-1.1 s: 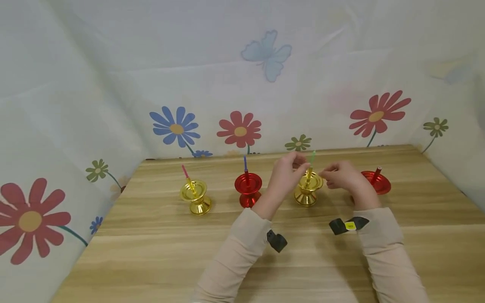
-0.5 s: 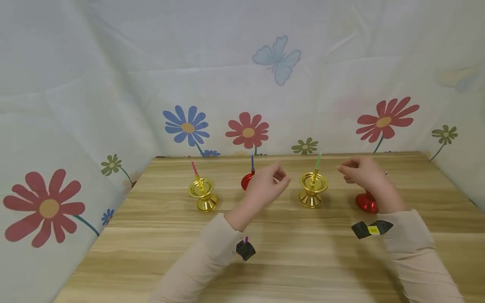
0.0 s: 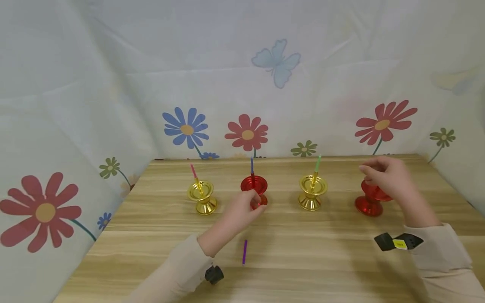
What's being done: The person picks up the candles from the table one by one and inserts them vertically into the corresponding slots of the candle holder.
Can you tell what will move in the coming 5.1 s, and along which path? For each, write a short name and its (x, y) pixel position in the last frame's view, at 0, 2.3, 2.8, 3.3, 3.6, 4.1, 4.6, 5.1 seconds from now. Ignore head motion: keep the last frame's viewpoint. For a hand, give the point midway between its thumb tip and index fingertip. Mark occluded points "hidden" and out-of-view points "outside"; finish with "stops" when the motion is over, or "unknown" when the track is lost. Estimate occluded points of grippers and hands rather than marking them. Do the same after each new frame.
purple candle: (245, 252) (243, 240) (246, 236) (252, 239) (255, 240) (267, 233) (279, 220) (293, 211)
left hand: (258, 204) (239, 244) (241, 237) (245, 238) (248, 240) (262, 233) (275, 222) (289, 214)
right hand: (352, 165) (384, 190) (384, 190) unknown

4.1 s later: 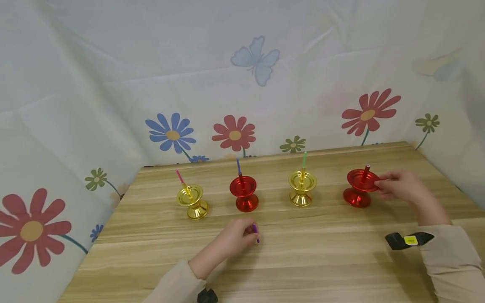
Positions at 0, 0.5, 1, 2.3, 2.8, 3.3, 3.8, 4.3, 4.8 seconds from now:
purple candle: (256, 234) (268, 221) (281, 210) (314, 186) (319, 177) (335, 167) (340, 160) (347, 161) (357, 158)
left hand: (253, 234) (266, 221) (279, 212) (311, 192) (316, 182) (329, 171) (336, 163) (343, 164) (353, 159)

